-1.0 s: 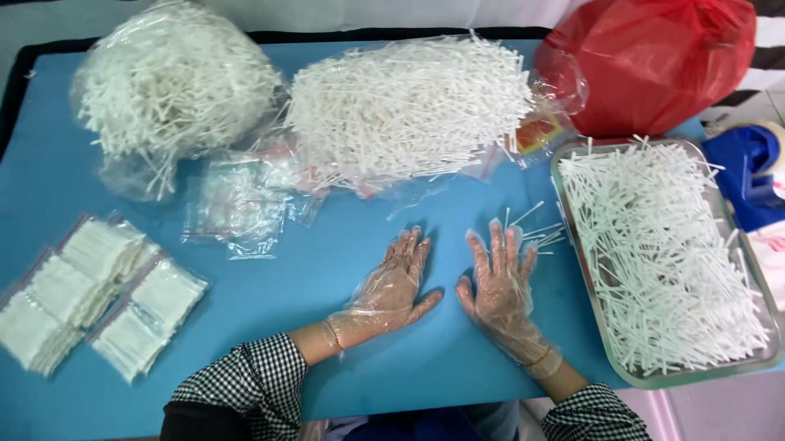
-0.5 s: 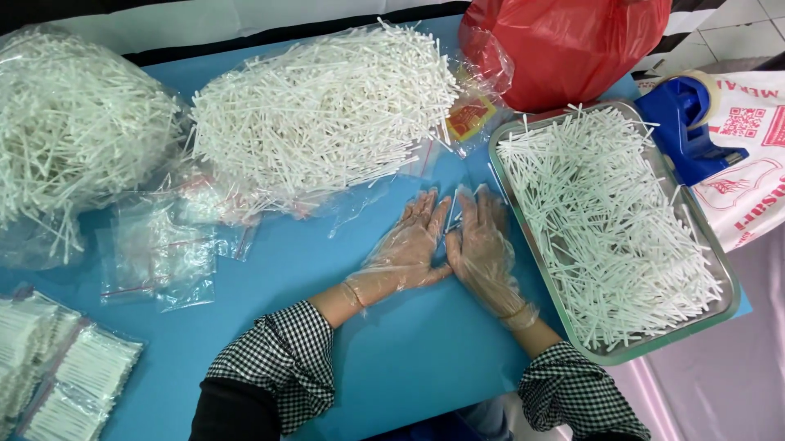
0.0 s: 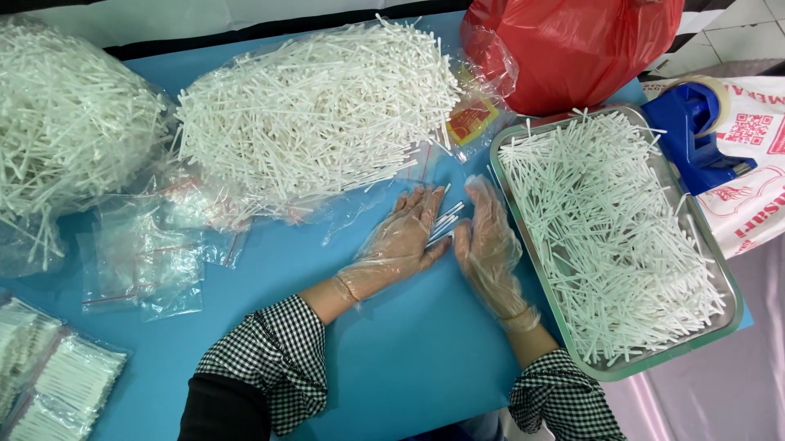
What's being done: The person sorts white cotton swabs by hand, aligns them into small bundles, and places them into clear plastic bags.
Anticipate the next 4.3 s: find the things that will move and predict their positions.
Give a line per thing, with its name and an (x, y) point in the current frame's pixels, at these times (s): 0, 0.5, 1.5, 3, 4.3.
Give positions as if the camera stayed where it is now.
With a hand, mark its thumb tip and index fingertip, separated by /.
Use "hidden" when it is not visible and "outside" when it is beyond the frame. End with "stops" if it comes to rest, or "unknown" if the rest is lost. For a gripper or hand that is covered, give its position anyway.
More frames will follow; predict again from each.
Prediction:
small bunch of white cotton swabs: (444, 224) (445, 208) (434, 218) (398, 250) (412, 245)
left hand: (448, 243)/(441, 185) (434, 220)/(432, 214) (454, 226)/(439, 225) (429, 251)/(423, 246) (427, 256)/(427, 234)
right hand: (463, 216)/(467, 180) (461, 215)/(478, 179) (444, 235)/(449, 240) (402, 248)/(401, 237) (427, 236)/(424, 225)

